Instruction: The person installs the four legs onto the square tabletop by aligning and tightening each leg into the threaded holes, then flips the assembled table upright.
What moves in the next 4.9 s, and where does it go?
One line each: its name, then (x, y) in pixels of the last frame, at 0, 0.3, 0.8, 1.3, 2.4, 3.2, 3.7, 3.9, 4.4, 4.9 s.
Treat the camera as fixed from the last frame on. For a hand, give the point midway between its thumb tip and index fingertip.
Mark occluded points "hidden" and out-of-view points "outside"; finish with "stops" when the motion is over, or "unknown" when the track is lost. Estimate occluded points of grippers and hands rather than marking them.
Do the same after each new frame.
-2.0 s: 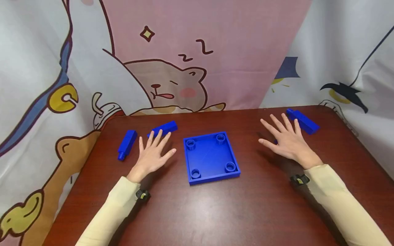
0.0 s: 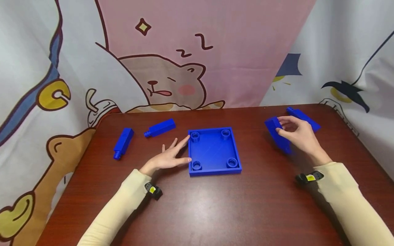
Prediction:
blue table leg: (279, 136) (263, 129) (239, 118) (228, 123) stops
right hand: (282, 125) (268, 119) (249, 111) (239, 115) (232, 111) (232, 114) (231, 112) (231, 113) (233, 115) (234, 116)

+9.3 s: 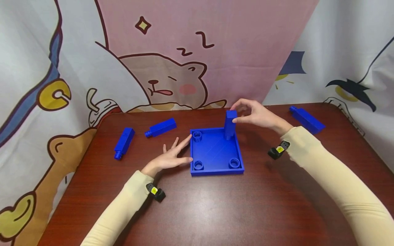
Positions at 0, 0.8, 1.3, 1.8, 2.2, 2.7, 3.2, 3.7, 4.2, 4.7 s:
right hand: (237, 116) (236, 115) (237, 114) (257, 112) (275, 112) (297, 111) (316, 110) (321, 119) (321, 125) (324, 122)

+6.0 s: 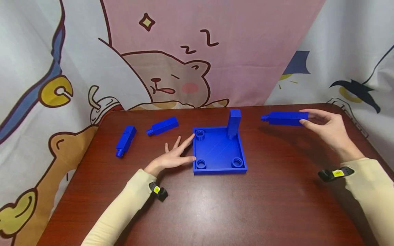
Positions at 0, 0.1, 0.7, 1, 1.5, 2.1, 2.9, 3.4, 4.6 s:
blue table leg: (286, 119) (284, 120) (268, 135) (261, 143) (255, 152) (245, 152) (242, 153) (242, 153) (238, 153)
right hand: (306, 116) (304, 117) (288, 128) (280, 136) (270, 145) (256, 143) (249, 145) stops

